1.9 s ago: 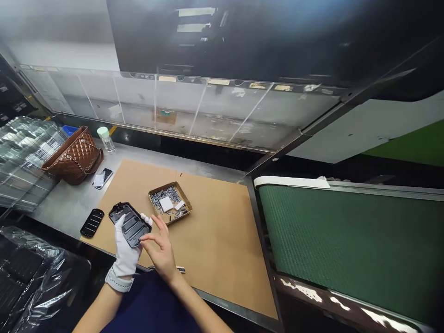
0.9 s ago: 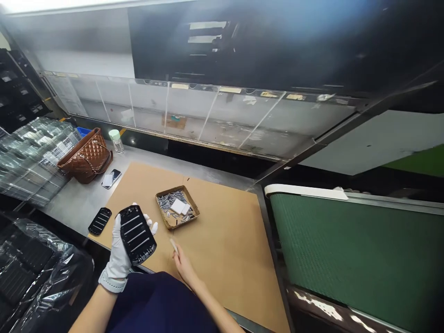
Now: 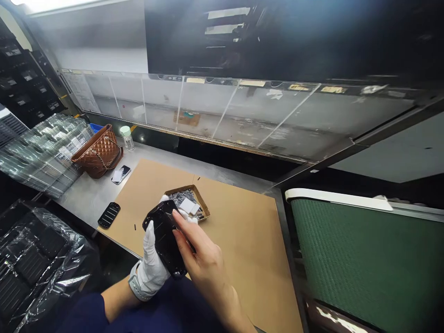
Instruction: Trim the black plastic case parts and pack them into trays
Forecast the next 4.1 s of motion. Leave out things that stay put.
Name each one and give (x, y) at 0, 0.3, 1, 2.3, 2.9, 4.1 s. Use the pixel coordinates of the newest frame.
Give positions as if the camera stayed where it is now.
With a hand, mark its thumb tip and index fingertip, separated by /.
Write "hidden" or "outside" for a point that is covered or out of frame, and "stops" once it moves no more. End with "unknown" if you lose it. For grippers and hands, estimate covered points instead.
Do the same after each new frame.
black ribbed plastic case: (166, 238) (168, 237) (171, 236) (173, 233) (175, 262) (163, 227)
metal utility knife: (189, 240) (193, 236) (206, 238) (230, 233) (227, 276) hidden
left hand: (148, 222)/(165, 213) (151, 219)/(162, 205) (159, 219)/(172, 212) (160, 222)/(169, 210) (181, 252)/(175, 254) (155, 211)/(161, 209)
right hand: (178, 233)/(170, 209) (179, 231)/(171, 209) (179, 228)/(169, 202) (182, 214)/(184, 228) (200, 245)/(199, 259) (198, 241)/(188, 237)

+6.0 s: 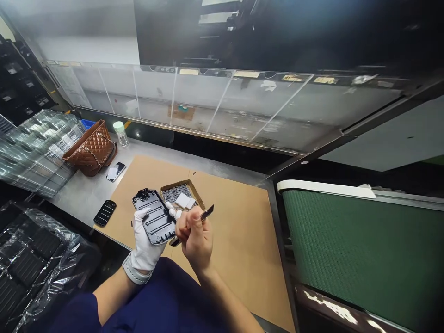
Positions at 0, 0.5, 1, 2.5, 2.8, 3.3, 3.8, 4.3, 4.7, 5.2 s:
black ribbed plastic case: (154, 216) (154, 216) (154, 216) (158, 220) (160, 221) (160, 223) (159, 225) (166, 224) (167, 226) (170, 231)
metal utility knife: (193, 225) (186, 230) (181, 231) (182, 244) (184, 249) (186, 251) (183, 253) (187, 257) (185, 258) (186, 262)
left hand: (152, 206)/(164, 202) (152, 204)/(161, 206) (153, 205)/(158, 211) (155, 208)/(169, 206) (156, 208)/(165, 207) (156, 210)/(169, 209) (153, 208)/(169, 212) (160, 213)/(163, 212) (161, 215)/(166, 215) (167, 221)/(169, 222)
right hand: (196, 211)/(191, 228) (184, 218)/(181, 236) (179, 218)/(175, 235) (164, 238)/(169, 237) (167, 242)/(172, 244) (168, 248)/(173, 247) (166, 251)/(168, 249) (174, 243)/(170, 248) (173, 243)/(174, 248) (175, 248)/(173, 250)

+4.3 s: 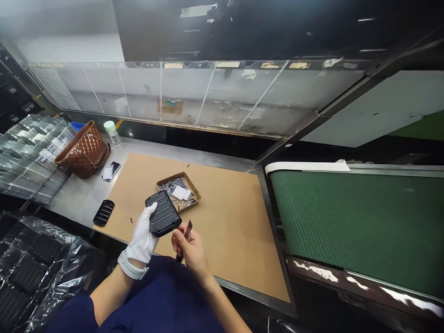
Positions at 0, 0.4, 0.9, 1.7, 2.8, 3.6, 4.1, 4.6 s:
metal utility knife: (185, 240) (184, 242) (185, 245) (206, 216) (179, 223) (199, 218) (184, 236) (181, 240)
left hand: (157, 204)/(160, 203) (158, 206)/(162, 206) (164, 210)/(166, 210) (162, 211)/(165, 209) (165, 204)/(167, 210) (162, 210)/(164, 208) (161, 213)/(161, 206) (170, 227)/(165, 211)
right hand: (171, 229)/(169, 235) (171, 229)/(173, 235) (173, 234)/(172, 237) (219, 202)/(208, 221) (176, 216)/(173, 231) (204, 207)/(196, 222) (181, 220)/(171, 212) (176, 226)/(167, 211)

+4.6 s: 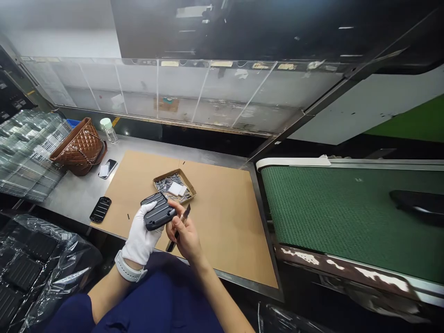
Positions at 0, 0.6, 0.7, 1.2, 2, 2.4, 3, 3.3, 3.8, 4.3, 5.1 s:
black ribbed plastic case: (158, 211) (162, 214) (162, 215) (182, 224) (250, 265) (252, 266) (252, 263) (249, 259) (256, 260) (252, 259) (246, 254)
metal utility knife: (179, 228) (179, 233) (180, 234) (207, 249) (321, 328) (312, 317) (299, 307) (291, 302) (290, 306) (291, 298) (275, 289)
left hand: (169, 217)/(163, 202) (173, 221)/(167, 206) (174, 223)/(168, 206) (193, 235)/(184, 215) (250, 255)/(256, 252) (257, 269)/(257, 252) (246, 240)/(254, 247) (239, 235)/(258, 249) (246, 240)/(260, 245) (250, 257)/(256, 242) (232, 237)/(252, 236)
right hand: (174, 215)/(165, 203) (166, 227)/(170, 209) (167, 227)/(170, 209) (204, 238)/(191, 220) (335, 316)/(291, 294) (310, 319)/(288, 287) (297, 309)/(277, 278) (288, 305)/(266, 273) (300, 299)/(263, 280) (295, 298)/(265, 273) (278, 295)/(254, 268)

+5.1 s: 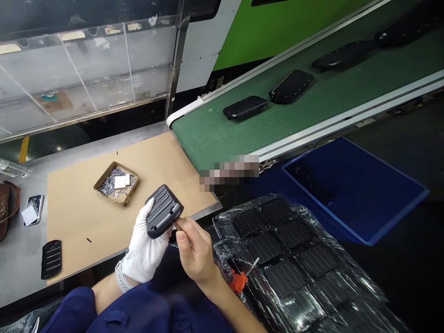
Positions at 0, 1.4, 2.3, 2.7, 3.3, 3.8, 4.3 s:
black ribbed plastic case: (164, 211) (162, 203) (154, 197) (158, 193) (163, 189) (169, 192) (198, 195)
metal utility knife: (178, 227) (167, 226) (184, 213) (186, 218) (189, 212) (192, 213) (201, 215)
left hand: (153, 204)/(160, 195) (156, 198)/(159, 199) (149, 196)/(161, 183) (152, 195)/(165, 185) (159, 196)/(167, 191) (158, 198)/(169, 189) (165, 198)/(175, 192)
right hand: (179, 230)/(165, 221) (166, 233)/(159, 213) (163, 211)/(181, 179) (159, 219)/(187, 180) (164, 216)/(179, 183) (180, 211)/(174, 190) (186, 217)/(184, 200)

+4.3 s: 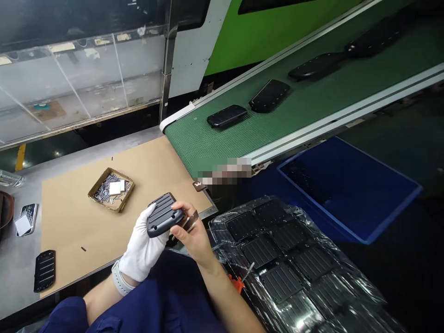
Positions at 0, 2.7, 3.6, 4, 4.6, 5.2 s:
black ribbed plastic case: (164, 215) outside hidden hidden hidden hidden
black ribbed plastic case: (227, 117) hidden (72, 245) (52, 266) (32, 257) (46, 248)
metal utility knife: (187, 225) (279, 229) (106, 241) (83, 256) (107, 202) (84, 233)
right hand: (171, 227)/(172, 209) (265, 215)/(264, 198) (81, 261)/(91, 217) (62, 264)/(63, 233) (93, 195)/(97, 198) (76, 233)/(84, 237)

